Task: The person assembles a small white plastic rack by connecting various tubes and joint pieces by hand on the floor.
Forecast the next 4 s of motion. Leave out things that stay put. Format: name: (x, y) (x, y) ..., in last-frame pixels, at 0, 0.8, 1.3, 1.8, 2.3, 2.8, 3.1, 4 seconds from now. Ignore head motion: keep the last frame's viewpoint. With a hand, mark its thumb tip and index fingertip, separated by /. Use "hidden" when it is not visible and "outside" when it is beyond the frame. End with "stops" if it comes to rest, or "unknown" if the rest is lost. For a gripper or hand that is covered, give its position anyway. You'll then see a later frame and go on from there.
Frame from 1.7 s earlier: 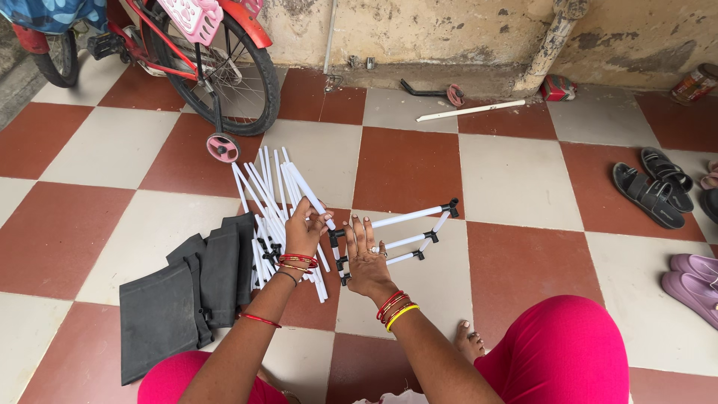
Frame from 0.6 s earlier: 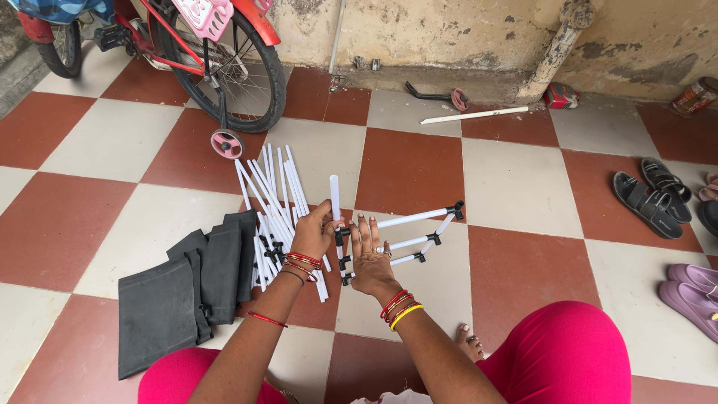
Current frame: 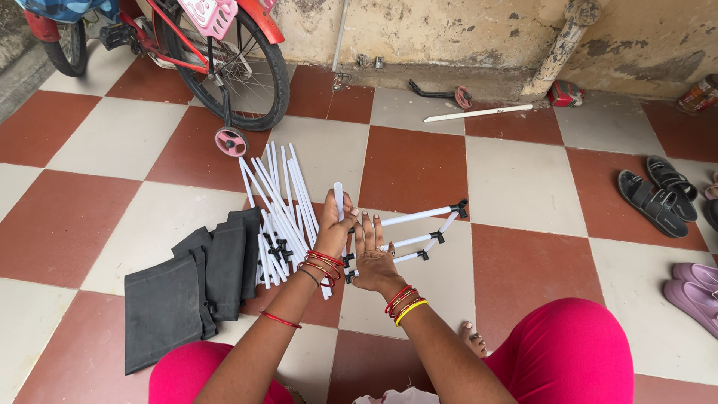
short white plastic tube: (340, 204) (335, 204) (339, 204) (335, 200) (343, 200) (354, 199) (359, 196) (383, 199)
left hand: (358, 211)/(350, 201) (341, 221)/(329, 213) (353, 188)/(346, 210) (352, 203)/(337, 209) (348, 214)/(344, 197) (288, 276)/(291, 273) (273, 291)/(276, 287) (276, 289)/(265, 292)
right hand: (353, 281)/(360, 223) (347, 285)/(355, 225) (362, 271)/(352, 235) (364, 278)/(356, 222) (365, 278)/(360, 221) (361, 271)/(362, 217) (360, 263)/(363, 217) (367, 244)/(371, 215)

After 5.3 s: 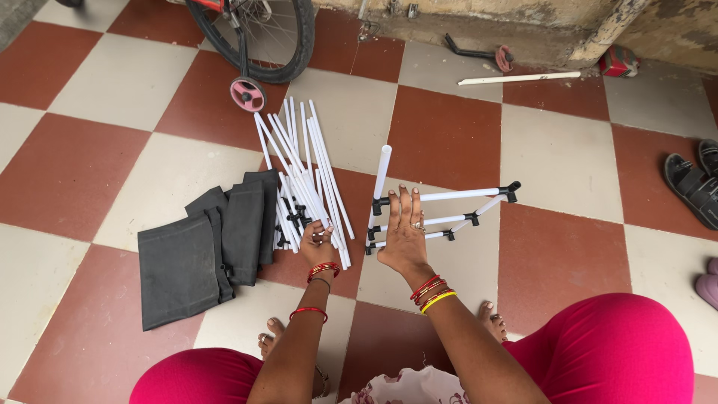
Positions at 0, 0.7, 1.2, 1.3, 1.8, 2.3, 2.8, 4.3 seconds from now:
white tube rack frame with black joints: (438, 219) (440, 224) (439, 226) (441, 223) (440, 235) (436, 235) (428, 218) (430, 217)
short white plastic tube: (381, 172) (371, 175) (365, 174) (365, 172) (366, 175) (365, 173) (356, 172) (356, 173)
short white plastic tube: (317, 211) (340, 127) (376, 128) (376, 126) (396, 130) (445, 164) (515, 156) (521, 143)
left hand: (330, 227)/(324, 222) (363, 166)/(374, 161) (359, 165)/(376, 168) (359, 165)/(376, 168) (360, 164)/(375, 166) (347, 157)/(379, 171) (335, 158)/(369, 167) (338, 158)/(374, 174)
right hand: (389, 248)/(396, 191) (385, 259)/(390, 195) (395, 235)/(388, 199) (402, 211)/(400, 194) (377, 153)/(378, 140) (426, 171)/(423, 167) (493, 168)/(494, 162) (514, 160)/(509, 151)

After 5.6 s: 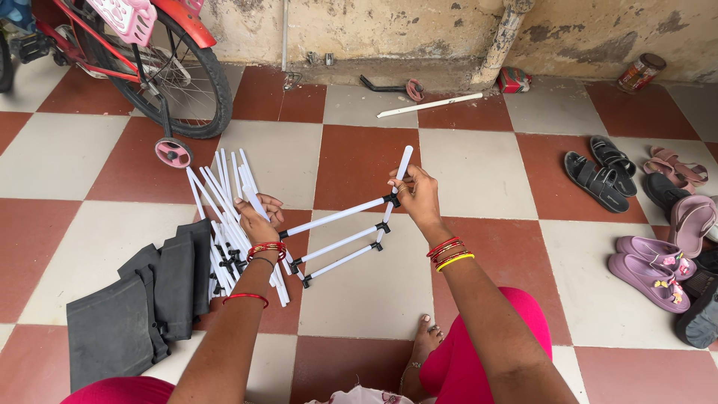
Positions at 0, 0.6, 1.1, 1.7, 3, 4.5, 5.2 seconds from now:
white tube rack frame with black joints: (339, 241) (341, 245) (342, 243) (342, 243) (342, 237) (342, 222) (346, 220)
short white plastic tube: (259, 208) (263, 212) (266, 215) (268, 216) (281, 206) (316, 204) (320, 209)
short white plastic tube: (402, 171) (409, 175) (407, 172) (411, 167) (415, 168) (422, 156) (426, 158)
left hand: (232, 198)/(277, 205) (289, 227)/(288, 220) (290, 231)/(285, 233) (294, 232)/(288, 232) (295, 237)/(287, 229) (228, 271)/(220, 268) (228, 273)/(222, 271)
right hand: (391, 181)/(394, 178) (397, 184)/(399, 179) (388, 168)/(399, 178) (401, 187)/(412, 181) (307, 259)/(289, 219) (301, 241)/(304, 218) (305, 245)/(307, 220)

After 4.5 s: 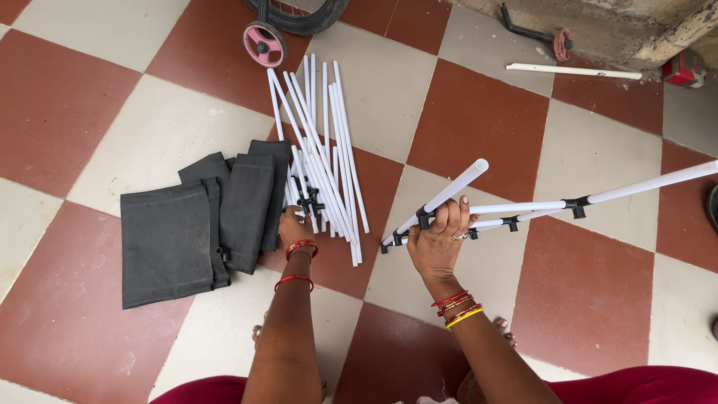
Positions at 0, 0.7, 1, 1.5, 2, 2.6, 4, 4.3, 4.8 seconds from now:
white tube rack frame with black joints: (485, 220) (490, 218) (491, 222) (484, 235) (482, 236) (478, 239) (474, 238) stops
short white plastic tube: (455, 186) (458, 194) (447, 195) (432, 193) (421, 184) (412, 184) (410, 185) (409, 184) (409, 175)
short white plastic tube: (656, 182) (661, 186) (658, 189) (639, 201) (615, 194) (602, 191) (598, 189) (596, 187) (594, 183)
black plastic corner connector: hidden (308, 209) (312, 205) (332, 179) (385, 150) (425, 151) (442, 172) (432, 167) (412, 147)
left hand: (307, 216)/(299, 210) (302, 215)/(296, 211) (304, 208)/(303, 215) (325, 180)/(326, 187) (373, 148)/(376, 156) (411, 142)/(416, 153) (438, 160)/(429, 168) (412, 162)/(426, 166) (414, 187)/(415, 178)
right hand: (417, 221)/(441, 202) (420, 226)/(444, 205) (419, 231)/(439, 209) (420, 245)/(438, 208) (410, 262)/(434, 204) (408, 269)/(429, 205) (405, 271)/(425, 204) (404, 269)/(425, 202) (422, 254)/(433, 198)

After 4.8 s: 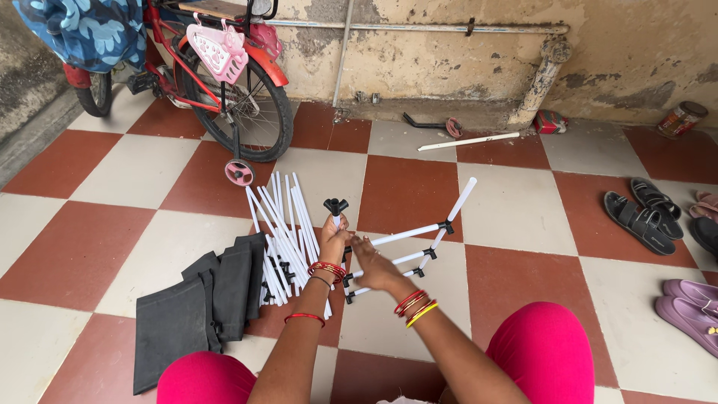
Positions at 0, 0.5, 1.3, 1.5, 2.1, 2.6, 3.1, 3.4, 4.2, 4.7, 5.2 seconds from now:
white tube rack frame with black joints: (395, 259) (388, 263) (388, 272) (388, 268) (387, 269) (385, 266) (385, 268) (384, 266) (399, 262) (393, 259) (393, 258)
short white plastic tube: (461, 200) (456, 200) (469, 217) (464, 211) (465, 211) (459, 203) (462, 205) (460, 203) (466, 203) (469, 198) (473, 195)
black plastic corner connector: (335, 206) (332, 203) (333, 212) (332, 210) (331, 210) (329, 204) (336, 213) (334, 215) (339, 206) (349, 198) (361, 199)
left hand: (346, 235)/(343, 227) (348, 233)/(347, 219) (351, 230)/(349, 220) (341, 215)/(343, 211) (345, 214)/(347, 224) (344, 215)/(348, 218) (344, 217)/(348, 219) (343, 220)/(343, 208) (348, 218)/(348, 211) (330, 255)/(328, 238) (308, 290)/(310, 281)
right hand: (358, 281)/(358, 238) (334, 205)/(340, 193) (322, 199)/(348, 206) (322, 200)/(348, 207) (325, 203)/(341, 200) (329, 207)/(343, 197) (324, 202)/(344, 209) (320, 204)/(341, 212) (335, 275)/(347, 238) (343, 289)/(350, 236) (348, 283)/(353, 237)

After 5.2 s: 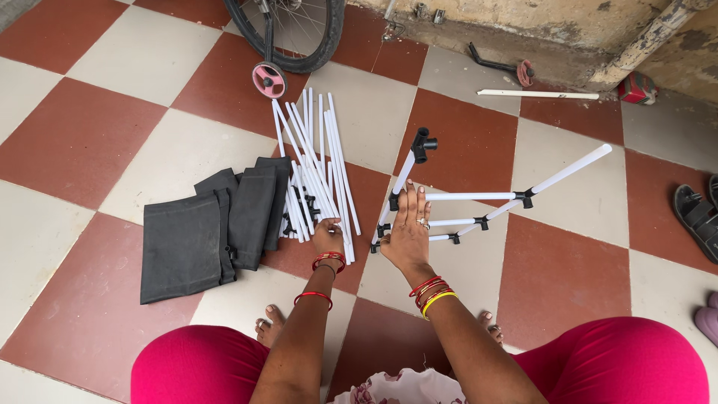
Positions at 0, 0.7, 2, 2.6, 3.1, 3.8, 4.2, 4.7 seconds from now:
short white plastic tube: (405, 173) (424, 179) (429, 183) (410, 181) (397, 182) (386, 180) (389, 181) (384, 179)
short white plastic tube: (571, 168) (584, 168) (590, 171) (578, 178) (564, 177) (555, 175) (550, 175) (542, 174)
black plastic corner connector: (423, 145) (452, 155) (462, 162) (428, 158) (404, 157) (386, 157) stops
black plastic corner connector: hidden hidden (285, 234) (316, 196) (386, 155) (395, 151) (407, 157) (442, 151)
left hand: (335, 231)/(338, 221) (294, 243)/(289, 232) (292, 235)/(284, 237) (318, 199)/(316, 206) (380, 156)/(389, 163) (383, 158)/(396, 163) (386, 156)/(400, 165) (381, 160)/(399, 157)
right hand: (388, 237)/(406, 188) (395, 225)/(411, 193) (396, 223)/(412, 201) (399, 239)/(411, 193) (395, 247)/(408, 192) (419, 239)/(413, 193) (423, 164)/(425, 138) (444, 151)/(447, 140)

